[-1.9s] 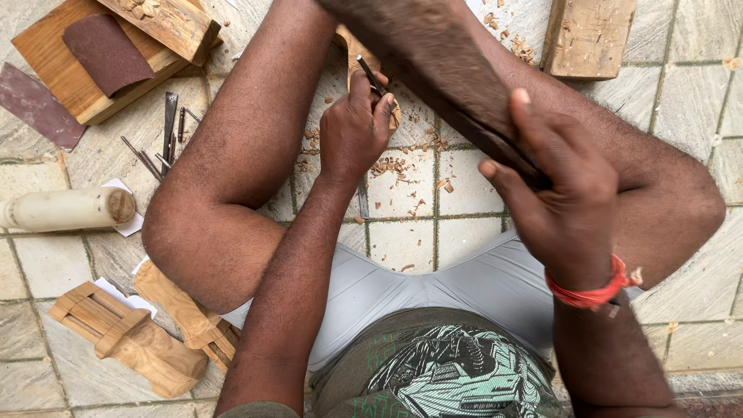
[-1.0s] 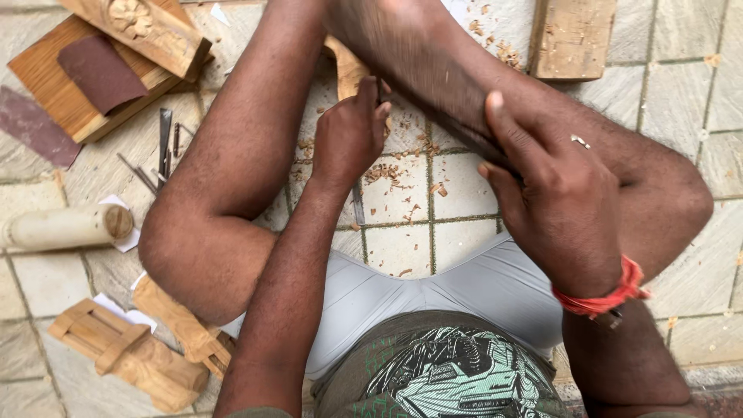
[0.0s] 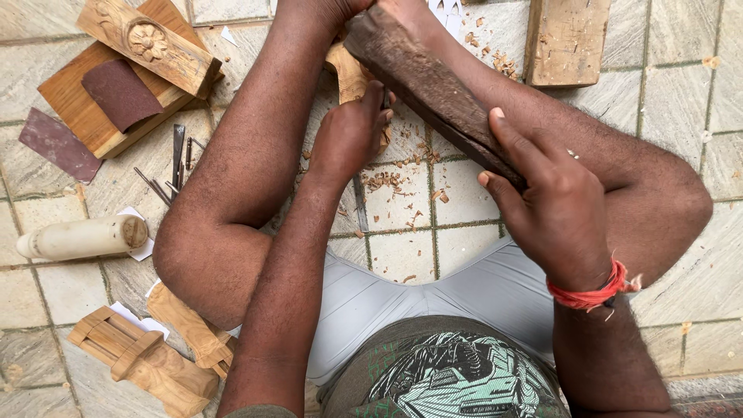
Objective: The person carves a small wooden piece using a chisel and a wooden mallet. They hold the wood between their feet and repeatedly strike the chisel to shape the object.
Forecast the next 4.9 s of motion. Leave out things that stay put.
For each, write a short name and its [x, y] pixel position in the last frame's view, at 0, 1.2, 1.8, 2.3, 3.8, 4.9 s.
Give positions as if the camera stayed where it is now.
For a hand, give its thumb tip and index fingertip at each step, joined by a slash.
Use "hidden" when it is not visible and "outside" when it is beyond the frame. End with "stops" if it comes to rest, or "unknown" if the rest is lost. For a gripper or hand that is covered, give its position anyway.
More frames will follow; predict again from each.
dark wooden mallet stick: [439, 99] [561, 87] [590, 66] [536, 100] [548, 137] [534, 79]
thin metal chisel with flared tip: [385, 102] [389, 184] [398, 196] stops
left hand: [390, 112]/[382, 96] [386, 209]/[386, 192] outside [240, 238]/[238, 229] outside [332, 135]/[326, 140]
right hand: [481, 183]/[497, 119] [558, 147]/[565, 101] [573, 109]/[567, 97] [372, 4]/[334, 59] [534, 181]/[531, 125] [490, 211]/[488, 150]

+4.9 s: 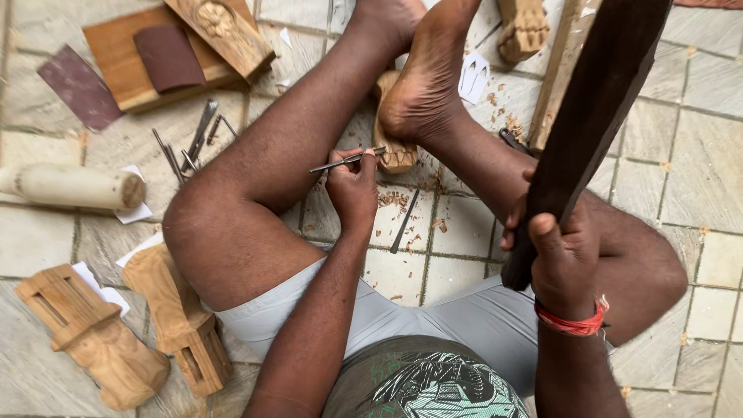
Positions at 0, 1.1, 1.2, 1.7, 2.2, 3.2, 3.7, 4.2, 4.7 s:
dark wooden mallet stick: [586, 122] [384, 122] [422, 119] [397, 117] [444, 129] [513, 167] [523, 169] [520, 148] [483, 141]
thin dark metal chisel: [347, 160] [366, 162] [367, 161] [370, 153] [384, 141] [413, 115] [430, 139] [428, 142] [422, 140]
left hand: [369, 153]/[361, 157] [379, 158]/[369, 151] [378, 158]/[369, 149] [385, 153]/[375, 150] [386, 150]/[375, 151] [400, 128]/[410, 103] [405, 135]/[413, 137] [399, 140]/[407, 142] [392, 140]/[411, 133]
right hand: [537, 220]/[531, 177] [387, 136]/[328, 108] [401, 140]/[343, 111] [411, 131]/[363, 90] [427, 149]/[411, 93] [499, 193]/[523, 147] [505, 198]/[529, 156] [481, 191]/[541, 137] [474, 192]/[515, 137]

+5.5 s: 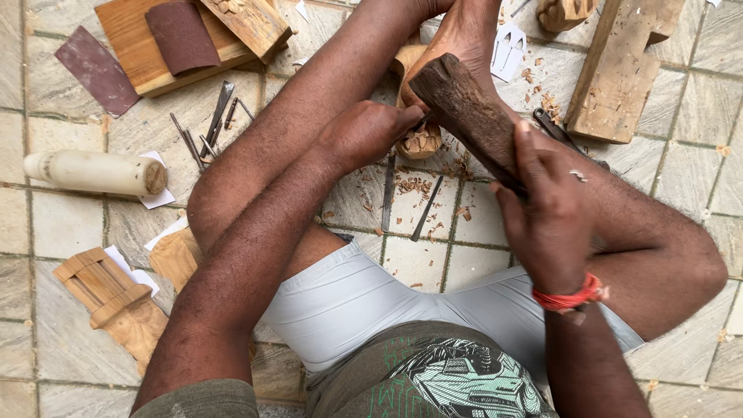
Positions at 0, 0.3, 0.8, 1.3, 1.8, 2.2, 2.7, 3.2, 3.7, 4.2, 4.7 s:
dark wooden mallet stick: [478, 128] [481, 123] [468, 139] [573, 159] [518, 131] [465, 113] [470, 111] [458, 91] [494, 112] [513, 125] [593, 121]
thin dark metal chisel: [420, 118] [423, 117] [395, 129] [370, 141] [372, 135] [383, 138] [386, 127] [389, 114] [396, 105] [403, 96] [410, 85]
left hand: [402, 122]/[419, 116] [408, 124]/[414, 123] [394, 131]/[403, 127] [391, 129]/[388, 129] [391, 133]/[380, 129] [399, 137]/[390, 138] [402, 131]/[393, 137] [409, 124]/[393, 124] [415, 124]/[398, 114] [425, 125]/[411, 112] [422, 109]/[413, 82]
right hand: [493, 185]/[523, 125] [489, 186]/[527, 120] [486, 199]/[518, 139] [553, 178]/[576, 131] [504, 191]/[545, 116] [442, 129]/[394, 87] [458, 125]/[410, 79] [469, 111]/[429, 58] [480, 124]/[454, 74] [498, 146]/[510, 81] [562, 187]/[613, 128]

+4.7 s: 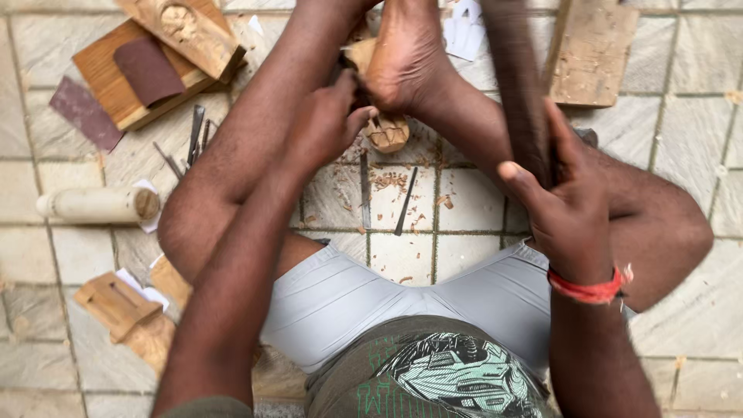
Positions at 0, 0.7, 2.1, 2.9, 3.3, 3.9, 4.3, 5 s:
dark wooden mallet stick: [520, 99] [526, 137] [467, 101] [435, 133] [574, 132] [558, 128] [559, 129] [553, 106]
thin dark metal chisel: [360, 91] [424, 105] [395, 113] [361, 120] [343, 125] [452, 111] [458, 110] [448, 98]
left hand: [375, 112]/[363, 87] [396, 106]/[404, 105] [373, 116]/[393, 99] [370, 142]/[375, 130] [365, 139]/[365, 131] [427, 105]/[431, 107] [429, 110]/[440, 105] [415, 101]/[424, 104]
right hand: [501, 170]/[545, 101] [507, 182]/[537, 134] [464, 165]/[499, 106] [475, 181]/[479, 132] [555, 164]/[565, 133] [544, 160]/[556, 123] [541, 162]/[562, 122] [518, 165]/[573, 112]

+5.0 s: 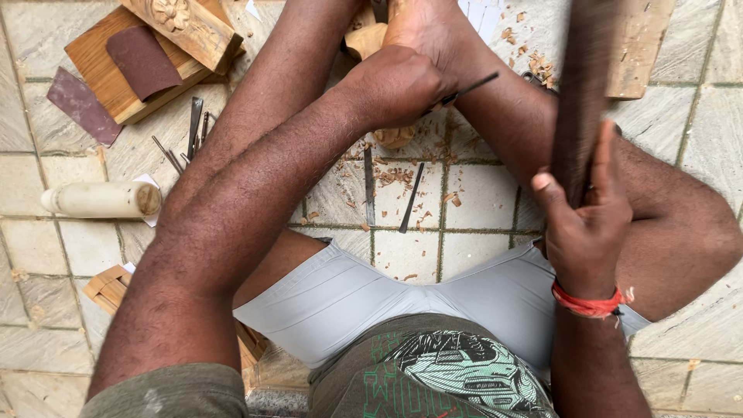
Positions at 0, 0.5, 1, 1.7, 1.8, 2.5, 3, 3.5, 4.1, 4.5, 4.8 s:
dark wooden mallet stick: [580, 110] [526, 98] [551, 96] [481, 99] [511, 87] [591, 129] [586, 135] [581, 139] [574, 132] [575, 146] [562, 150]
thin metal chisel with flared tip: [412, 197] [412, 197] [412, 197] [412, 197] [412, 197] [412, 197] [412, 197] [412, 197] [412, 197] [414, 194] [395, 119]
thin dark metal chisel: [464, 91] [452, 85] [430, 87] [400, 109] [395, 108] [319, 167] [322, 170] [330, 169] [327, 194] stops
left hand: [427, 93]/[437, 96] [416, 92]/[432, 93] [419, 99]/[426, 85] [409, 103]/[414, 96] [408, 109]/[406, 102] [348, 169]/[339, 165] [344, 179]/[335, 177] [334, 175]/[331, 169] [401, 212]/[384, 213] [408, 218]/[398, 214] [404, 151]/[398, 128]
right hand: [535, 174]/[603, 119] [522, 175]/[572, 104] [529, 163]/[597, 100] [506, 172]/[537, 109] [502, 169]/[546, 108] [576, 186]/[599, 122] [580, 180]/[588, 128] [573, 181]/[581, 129] [571, 177]/[577, 126] [571, 187]/[579, 132] [555, 198]/[573, 135]

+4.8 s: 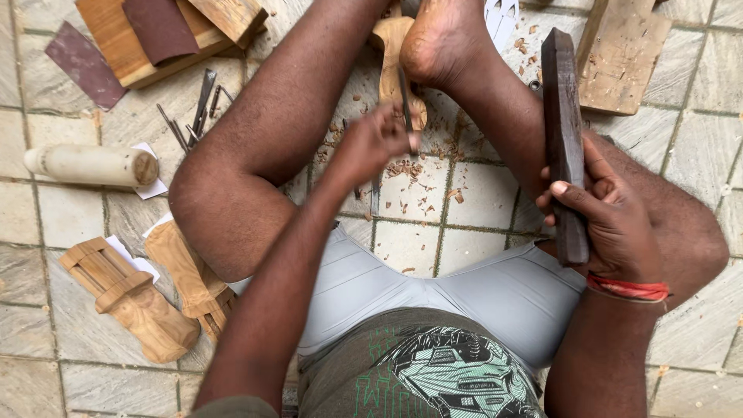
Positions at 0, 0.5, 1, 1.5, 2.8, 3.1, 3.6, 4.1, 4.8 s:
dark wooden mallet stick: [563, 145] [541, 119] [494, 85] [521, 86] [504, 101] [417, 75] [426, 124] [557, 121] [529, 111]
thin metal chisel with flared tip: [407, 110] [425, 76] [427, 79] [433, 86] [379, 105] [378, 103] [375, 100] [373, 97] [412, 84]
left hand: [415, 140]/[409, 118] [427, 99]/[421, 82] [429, 97]/[420, 84] [428, 102]/[425, 87] [395, 108]/[388, 100] [401, 117]/[392, 114] [407, 131]/[402, 120] [386, 104]/[379, 94] [405, 99]/[408, 87]
right hand: [556, 187]/[572, 133] [526, 181]/[568, 112] [491, 145]/[526, 64] [498, 139]/[549, 53] [490, 166]/[541, 94] [449, 149]/[470, 58] [451, 152]/[437, 101] [536, 174]/[573, 126] [506, 167]/[552, 109]

